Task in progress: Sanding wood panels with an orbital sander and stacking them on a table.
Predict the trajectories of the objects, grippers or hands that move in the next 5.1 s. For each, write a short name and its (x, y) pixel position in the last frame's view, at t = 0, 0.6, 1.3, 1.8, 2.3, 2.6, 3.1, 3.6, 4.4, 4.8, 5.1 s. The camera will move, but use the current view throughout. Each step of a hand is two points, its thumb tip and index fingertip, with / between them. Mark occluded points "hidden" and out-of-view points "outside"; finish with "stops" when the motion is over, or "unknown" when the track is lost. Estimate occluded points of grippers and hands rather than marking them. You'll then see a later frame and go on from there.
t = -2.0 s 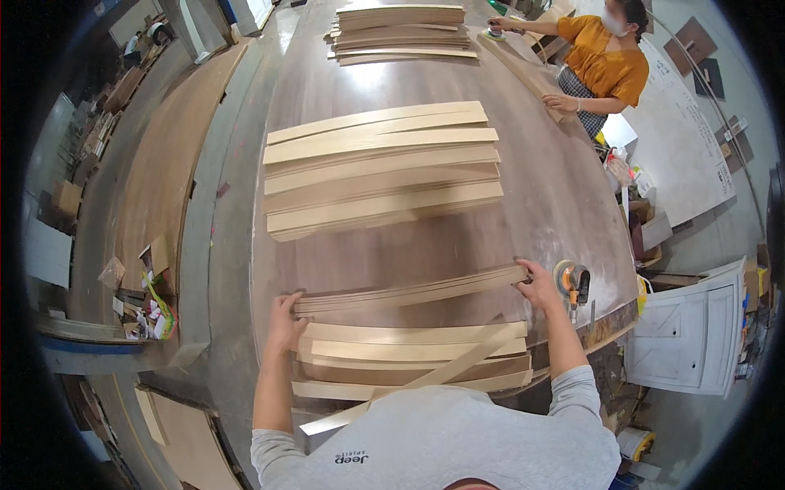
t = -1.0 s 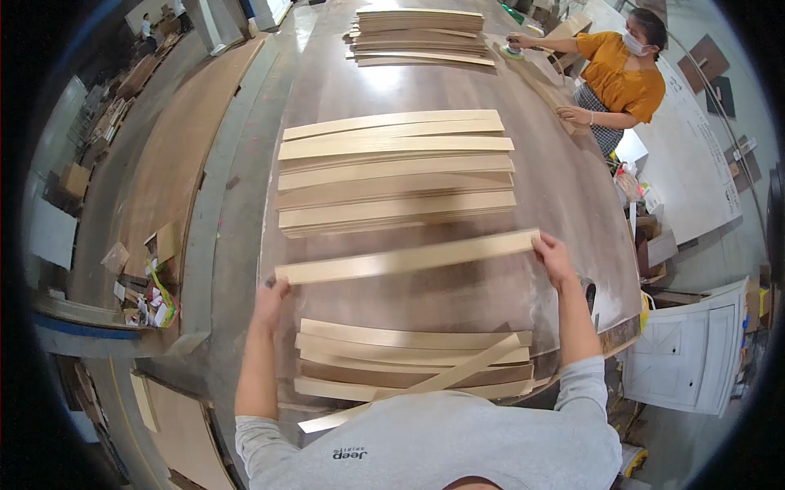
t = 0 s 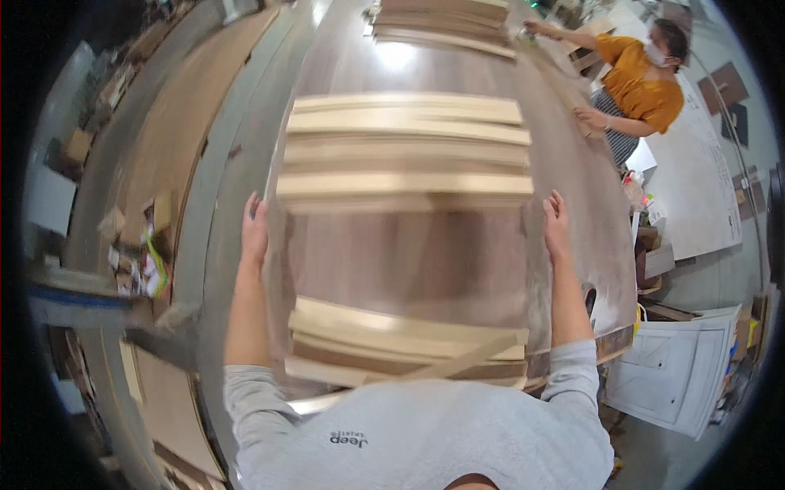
bundle of thin wood strips: (405, 361) (378, 377) (386, 362) (394, 361) (401, 370) (383, 369) (417, 268) (420, 239) (439, 246) (429, 245) (424, 243)
bundle of thin wood strips: (407, 334) (407, 334) (407, 334) (393, 316) (392, 323) (410, 323) stops
left hand: (256, 203)/(258, 197) (348, 385)/(347, 368) (355, 371)/(358, 354) (360, 368)/(361, 354) (361, 369)/(365, 355) (349, 364)/(350, 356) (377, 266)/(379, 248) (338, 243)/(310, 206) (316, 242)/(323, 217) (315, 248)/(308, 216) (316, 248)/(302, 215)
right hand: (541, 203)/(541, 193) (470, 356)/(468, 344) (454, 316)/(457, 293) (445, 321)/(445, 310) (439, 331)/(431, 307) (423, 382)/(417, 351) (452, 291)/(454, 263) (461, 263)/(463, 231) (526, 274)/(532, 248) (536, 270)/(546, 242) (526, 266)/(539, 235)

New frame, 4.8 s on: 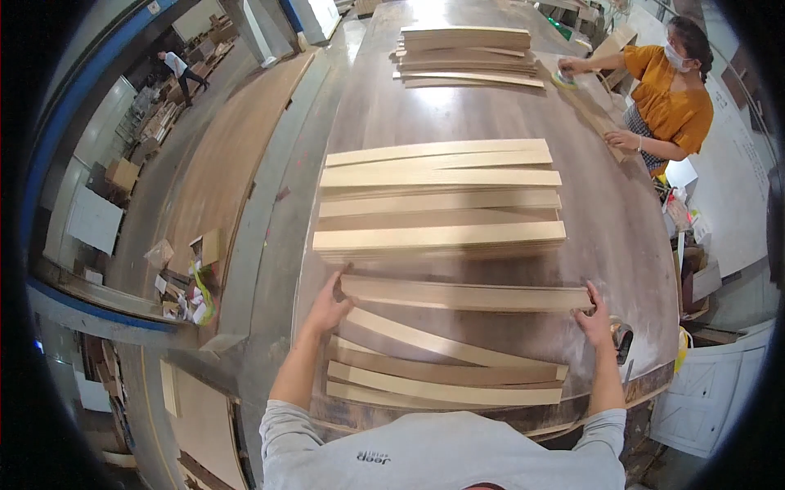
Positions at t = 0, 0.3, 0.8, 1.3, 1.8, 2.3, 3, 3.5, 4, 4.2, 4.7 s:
bundle of thin wood strips: (464, 295) (460, 292) (462, 267) (443, 191) (438, 189) (446, 187) (438, 187) stops
left hand: (355, 297)/(349, 267) (356, 296)/(343, 266) (324, 277)/(317, 249) (319, 200)/(323, 197) (324, 202)/(326, 196) (337, 193)/(332, 187) (408, 397)/(413, 365) (428, 384)/(427, 362) (433, 380)/(435, 367) (428, 387)/(431, 375) (423, 393)/(423, 377)
right hand: (572, 314)/(583, 284) (562, 310)/(576, 278) (593, 266)/(595, 246) (548, 185)/(547, 192) (548, 186)/(551, 189) (561, 185)/(568, 183) (479, 344)/(481, 327) (479, 336)/(481, 323) (472, 352)/(472, 341) (477, 318)/(473, 307) (466, 370)/(465, 351)

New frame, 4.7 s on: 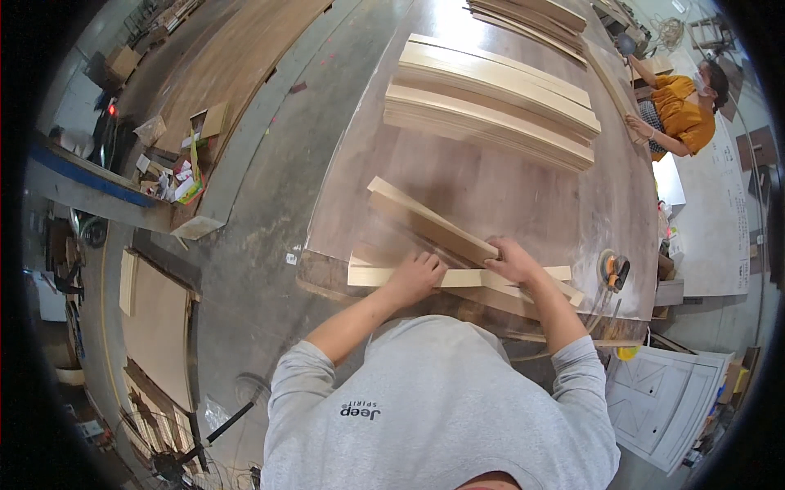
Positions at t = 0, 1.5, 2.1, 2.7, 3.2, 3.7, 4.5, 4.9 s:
bundle of thin wood strips: (462, 257) (482, 247) (467, 246) (455, 261) (463, 250) (475, 256) (473, 249) (494, 143)
left hand: (436, 283)/(441, 263) (429, 262)/(444, 238) (434, 266)/(436, 248) (430, 260)/(436, 246) (388, 229)/(370, 198) (387, 238)/(394, 219) (372, 223)/(379, 197) (372, 111)/(368, 99)
right hand: (485, 263)/(485, 245) (517, 254)/(518, 233) (492, 236)/(490, 222) (483, 279)/(481, 256) (487, 269)/(487, 241) (527, 284)/(538, 265) (570, 287)/(576, 270) (597, 181)/(596, 177)

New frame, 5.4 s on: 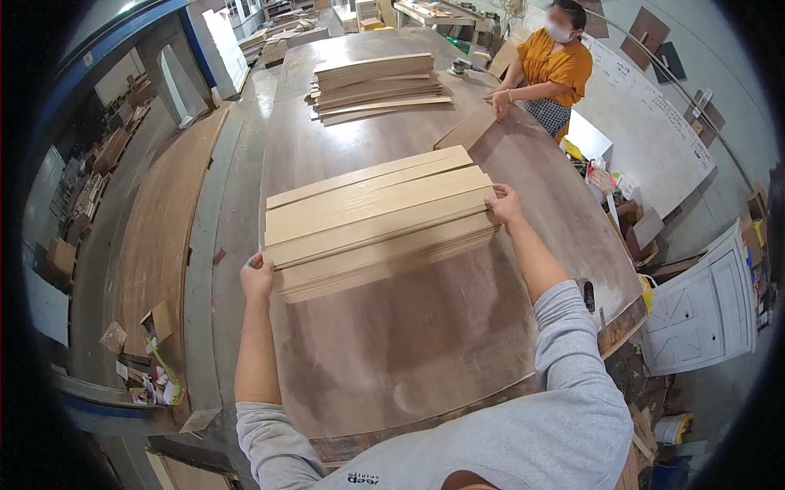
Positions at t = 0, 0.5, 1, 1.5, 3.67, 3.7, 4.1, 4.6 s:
left hand: (269, 259)/(266, 251) (271, 261)/(270, 253) (277, 261)/(277, 256) (275, 301)/(293, 294) (473, 447)/(473, 437) (478, 449)/(479, 439) (534, 435)/(528, 430) (544, 437)/(534, 433)
right hand: (484, 198)/(491, 185) (481, 200)/(489, 188) (482, 198)/(482, 196) (485, 233)/(475, 240) outside outside (567, 486)/(566, 482) (582, 485)/(578, 478)

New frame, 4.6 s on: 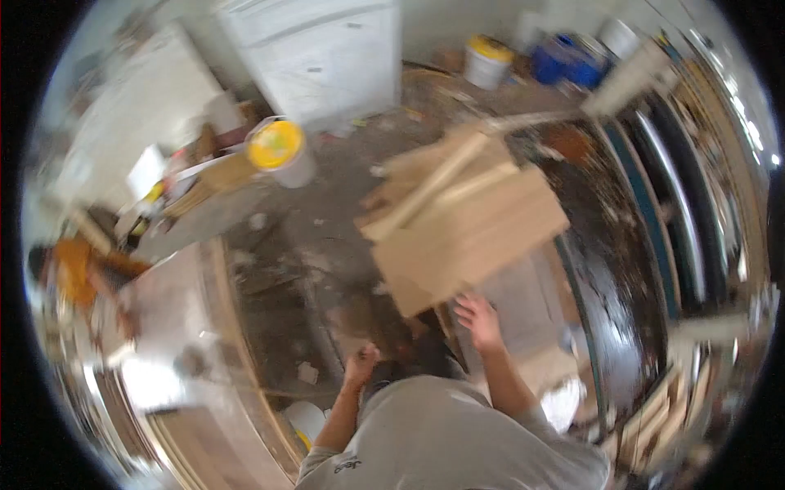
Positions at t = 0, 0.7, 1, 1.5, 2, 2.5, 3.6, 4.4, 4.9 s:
batch of brown wood slats: (485, 260) (498, 260) (492, 257) (505, 278) (507, 291) (511, 288) (364, 431) (255, 476) (259, 474)
left hand: (378, 350)/(378, 351) (395, 314)/(391, 307) (389, 311)/(394, 307) (397, 352)/(397, 341) (396, 352)/(386, 338) (447, 335)/(449, 292) (355, 462)/(321, 427) (303, 481)/(266, 473) (309, 473)/(272, 472)
right hand: (473, 297)/(466, 292) (490, 267)/(490, 272) (483, 265)/(487, 271) (496, 269)/(499, 267) (502, 293)/(503, 287) (500, 286)/(509, 272) (344, 408)/(321, 403) (277, 446)/(289, 444) (266, 425)/(234, 425)

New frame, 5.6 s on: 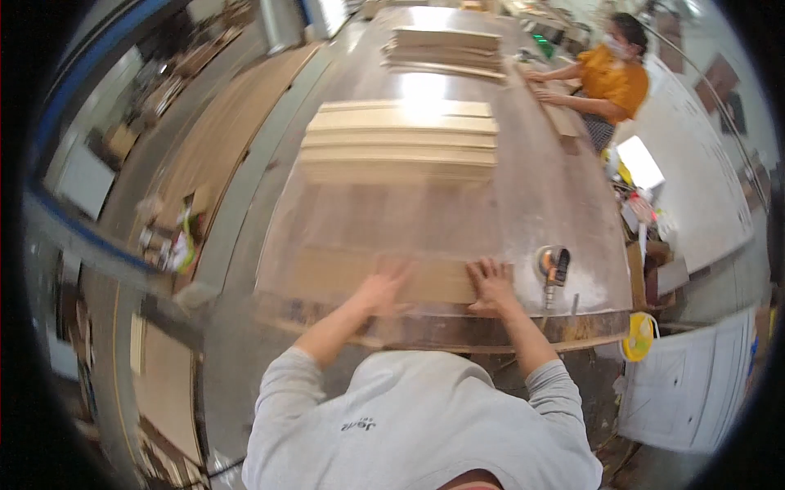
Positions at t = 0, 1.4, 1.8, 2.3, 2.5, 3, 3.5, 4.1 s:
batch of brown wood slats: (399, 279) (395, 278) (393, 276) (403, 279) (400, 279) (411, 285) (420, 277) (440, 264)
left hand: (409, 303)/(412, 260) (326, 277)/(302, 256) (328, 270)/(307, 247) (369, 301)/(375, 256) (371, 303)/(375, 257) (425, 307)/(428, 259) (423, 302)/(426, 254) (427, 282)/(433, 237)
right hand: (468, 308)/(470, 260) (486, 308)/(481, 262) (483, 306)/(480, 263) (477, 308)/(477, 265) (473, 308)/(471, 263) (434, 311)/(448, 269) (462, 306)/(481, 288) (459, 413)/(472, 416)

